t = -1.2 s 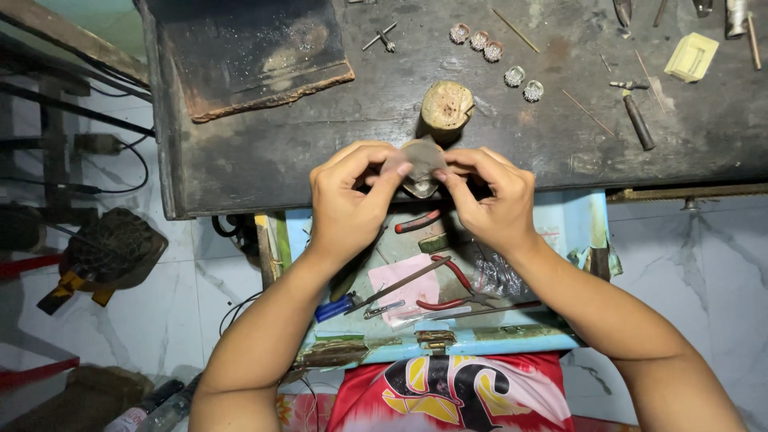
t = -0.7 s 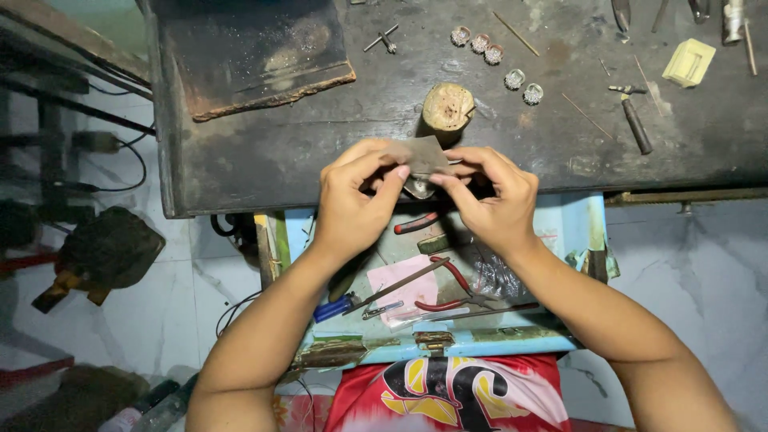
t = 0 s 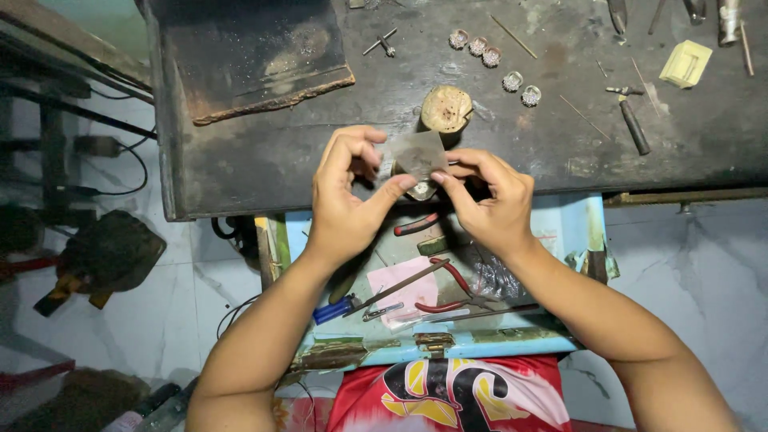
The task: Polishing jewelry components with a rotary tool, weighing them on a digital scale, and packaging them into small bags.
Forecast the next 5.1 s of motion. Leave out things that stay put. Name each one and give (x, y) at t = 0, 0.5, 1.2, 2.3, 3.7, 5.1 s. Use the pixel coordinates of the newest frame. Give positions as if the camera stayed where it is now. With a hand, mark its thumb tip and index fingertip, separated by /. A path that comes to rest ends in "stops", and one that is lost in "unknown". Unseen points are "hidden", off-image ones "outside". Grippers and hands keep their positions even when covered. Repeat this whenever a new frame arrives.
small round clay crucible: (419, 184) (419, 184) (419, 179) (390, 112) (387, 101) (275, 17)
thin gray square mesh sheet: (415, 156) (428, 148) (447, 134) hidden hidden hidden
left hand: (412, 173)/(382, 166) (414, 175)/(405, 156) (424, 197)/(395, 156) (414, 143)/(373, 87) (416, 128)/(366, 91) (276, 49)/outside
right hand: (438, 170)/(445, 158) (440, 169)/(447, 154) (462, 170)/(474, 149) (554, 227)/(559, 212) (553, 225)/(559, 214) (547, 233)/(547, 227)

